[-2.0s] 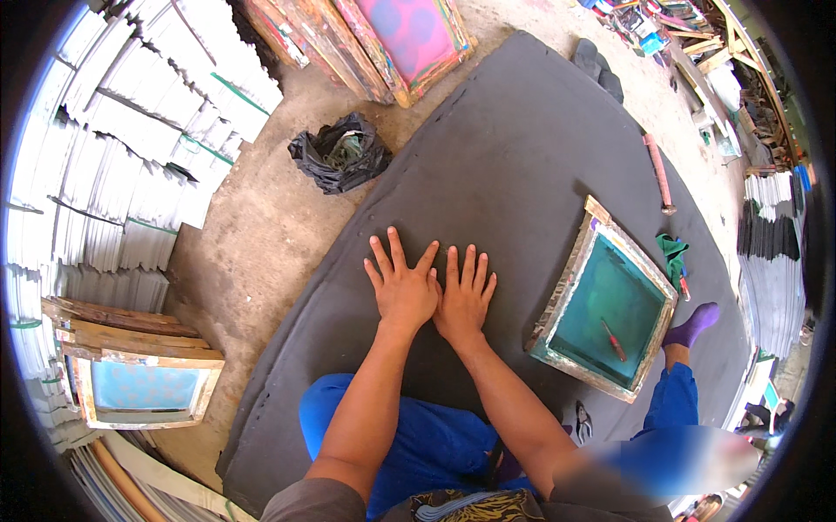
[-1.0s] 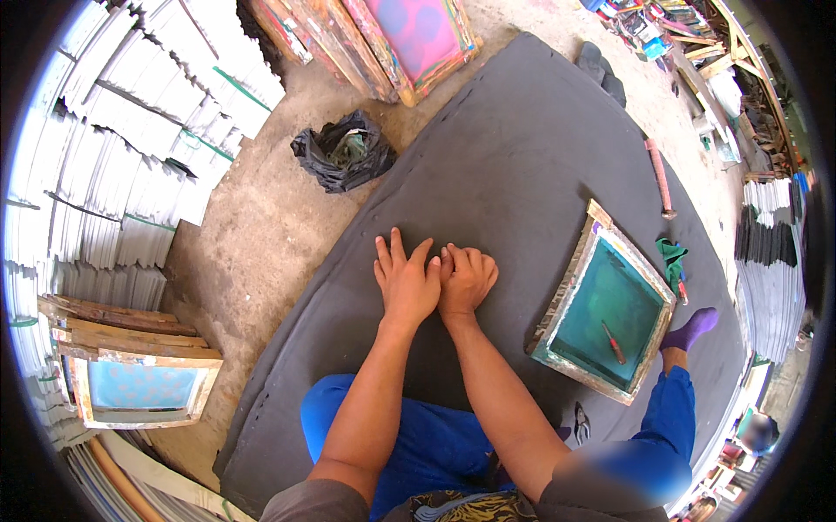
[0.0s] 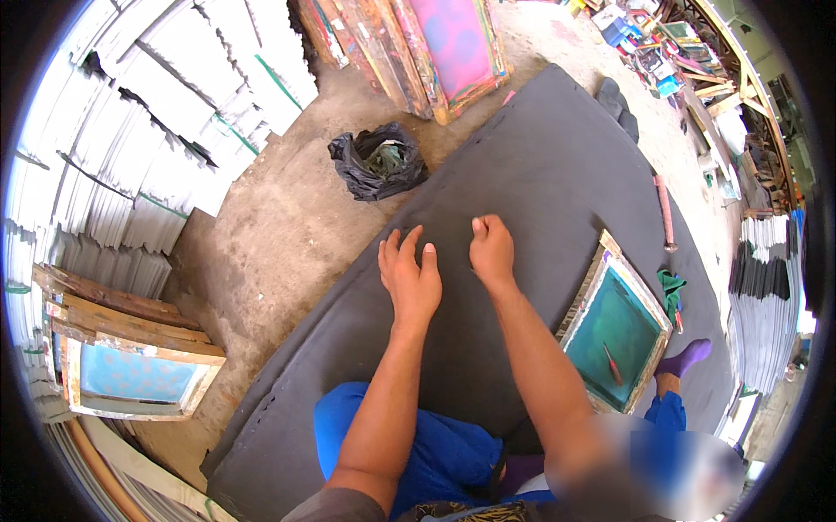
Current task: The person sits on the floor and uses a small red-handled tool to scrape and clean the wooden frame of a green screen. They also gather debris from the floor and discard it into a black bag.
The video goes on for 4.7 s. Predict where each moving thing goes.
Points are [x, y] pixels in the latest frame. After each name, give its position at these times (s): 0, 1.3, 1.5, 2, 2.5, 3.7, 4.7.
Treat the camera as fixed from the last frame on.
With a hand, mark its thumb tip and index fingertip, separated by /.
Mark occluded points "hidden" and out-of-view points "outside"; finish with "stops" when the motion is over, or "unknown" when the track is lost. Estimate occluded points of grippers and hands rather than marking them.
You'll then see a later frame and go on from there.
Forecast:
left hand: [430, 248]/[420, 230] [453, 290]/[457, 263] [452, 288]/[454, 262] [452, 284]/[448, 258] [452, 275]/[443, 251] [424, 252]/[414, 233] [500, 326]/[499, 302]
right hand: [474, 222]/[476, 227] [466, 291]/[479, 268] [464, 287]/[475, 268] [467, 271]/[470, 272] [469, 266]/[476, 267] [421, 173]/[424, 167] [561, 376]/[579, 357]

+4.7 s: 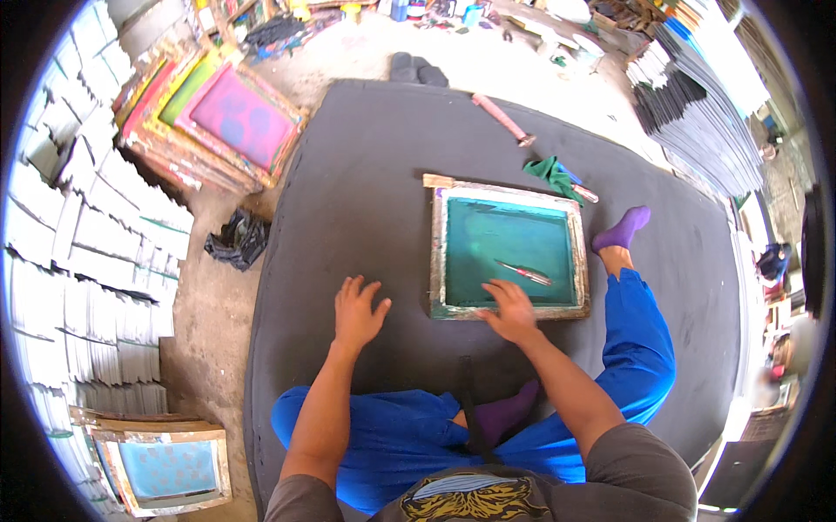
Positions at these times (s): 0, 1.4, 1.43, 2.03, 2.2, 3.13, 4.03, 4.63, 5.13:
wooden frame with green screen: [508, 251] [437, 249] [445, 249] [440, 249] [440, 250] [429, 258] stops
small red-handled screwdriver: [525, 271] [525, 271] [525, 271] [525, 271] [525, 271] [525, 271] [479, 274] [453, 297] [451, 294]
left hand: [387, 301]/[376, 283] [406, 306]/[388, 295] [407, 301]/[393, 290] [431, 322]/[407, 311] [402, 320]/[380, 311] [384, 333]/[367, 324] [366, 339]/[358, 334] [371, 345]/[366, 342] [366, 338]/[360, 337]
right hand: [478, 311]/[485, 285] [472, 325]/[483, 301] [469, 325]/[482, 303] [472, 326]/[477, 299] [448, 334]/[460, 309] [434, 326]/[444, 314] [473, 292]/[481, 267] [454, 315]/[454, 292] [452, 315]/[453, 292]

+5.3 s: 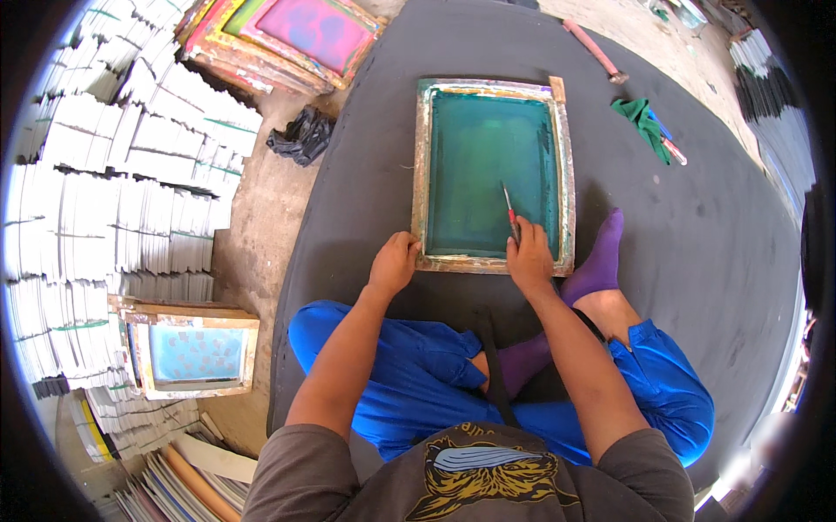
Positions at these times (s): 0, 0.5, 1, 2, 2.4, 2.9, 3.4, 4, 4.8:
small red-handled screwdriver: [512, 215] [514, 216] [514, 216] [514, 216] [514, 216] [514, 216] hidden hidden [502, 237]
small scrap of tape: hidden hidden [435, 261] [435, 236] [454, 199] [421, 181] [309, 125] hidden hidden
left hand: [414, 242]/[407, 238] [428, 270]/[418, 238] [432, 272]/[424, 242] [432, 273]/[423, 244] [434, 273]/[426, 247] [379, 179]/[373, 178] [347, 167]/[353, 169] [429, 208]/[416, 199] [441, 250]/[414, 252]
right hand: [511, 239]/[520, 216] [437, 253]/[431, 241] [437, 255]/[436, 247] [436, 226]/[442, 224] [450, 192]/[455, 191] [417, 176]/[417, 172] [313, 124]/[308, 118] [497, 209]/[514, 192] [504, 253]/[511, 239]

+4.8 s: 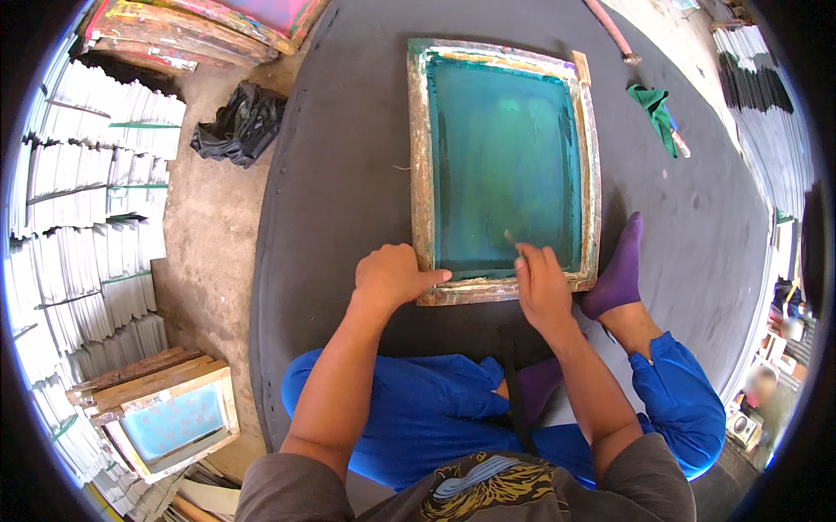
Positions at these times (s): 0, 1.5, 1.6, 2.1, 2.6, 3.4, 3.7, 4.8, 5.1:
wooden frame with green screen: [503, 172] [494, 143] stops
small red-handled screwdriver: [520, 253] [410, 222] [408, 217] [405, 216] [407, 220] [395, 225] [394, 226] [406, 228] [417, 234]
left hand: [442, 270]/[403, 271] [401, 230]/[387, 256] [400, 228]/[386, 256] [403, 229]/[385, 255] [402, 229]/[384, 251] [402, 226]/[386, 245] [403, 225]/[387, 240] [401, 231]/[387, 237] [400, 232]/[386, 239]
right hand: [515, 266]/[522, 247] [454, 263]/[443, 234] [452, 261]/[441, 232] [449, 261]/[436, 231] [450, 264]/[438, 232] [445, 257]/[437, 235] stops

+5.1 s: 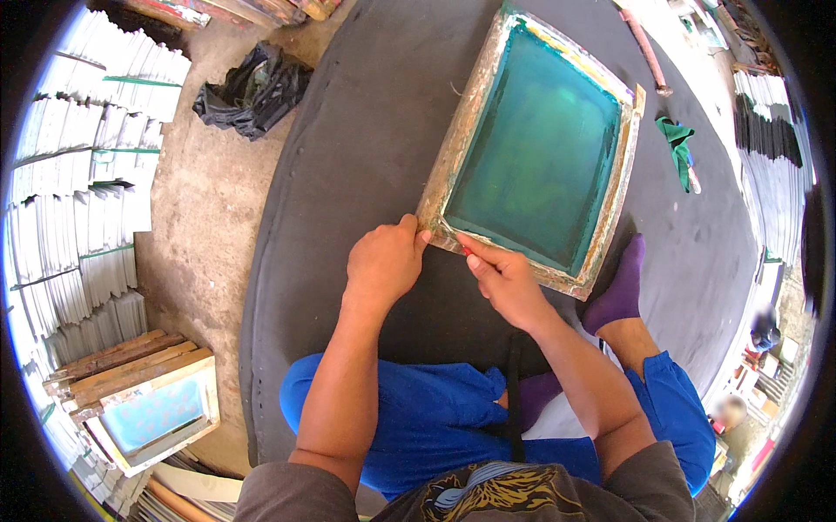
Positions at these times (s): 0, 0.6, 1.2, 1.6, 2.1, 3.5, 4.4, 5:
small red-handled screwdriver: [466, 248] [465, 238] [457, 233] [459, 231] [461, 240] [461, 216] stops
left hand: [425, 232]/[407, 237] [425, 233]/[405, 237] [424, 233]/[406, 238] [423, 230]/[406, 234] [421, 230]/[403, 236] [444, 223]/[411, 212] [441, 220]/[419, 210] [439, 219]/[419, 210]
right hand: [470, 263]/[461, 235] [479, 264]/[469, 234] [470, 268]/[463, 236] [470, 262]/[461, 231] [464, 258]/[458, 231] [476, 244]/[467, 214] [481, 242]/[472, 219] [468, 238]/[462, 205]

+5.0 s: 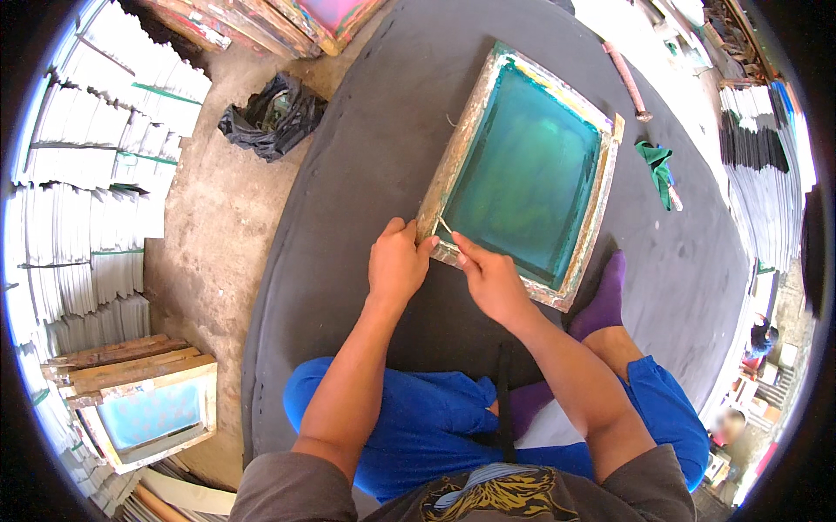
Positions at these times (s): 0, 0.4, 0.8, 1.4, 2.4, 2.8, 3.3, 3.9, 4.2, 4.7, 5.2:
right hand: [458, 257]/[452, 227] [467, 246]/[458, 227] [469, 251]/[463, 230] [457, 257]/[456, 238] [462, 253]/[459, 226] [474, 240]/[456, 233] [470, 245]/[463, 223] [463, 240]/[456, 218] [465, 246]/[459, 224] [461, 242]/[455, 222] [465, 235]/[456, 214]

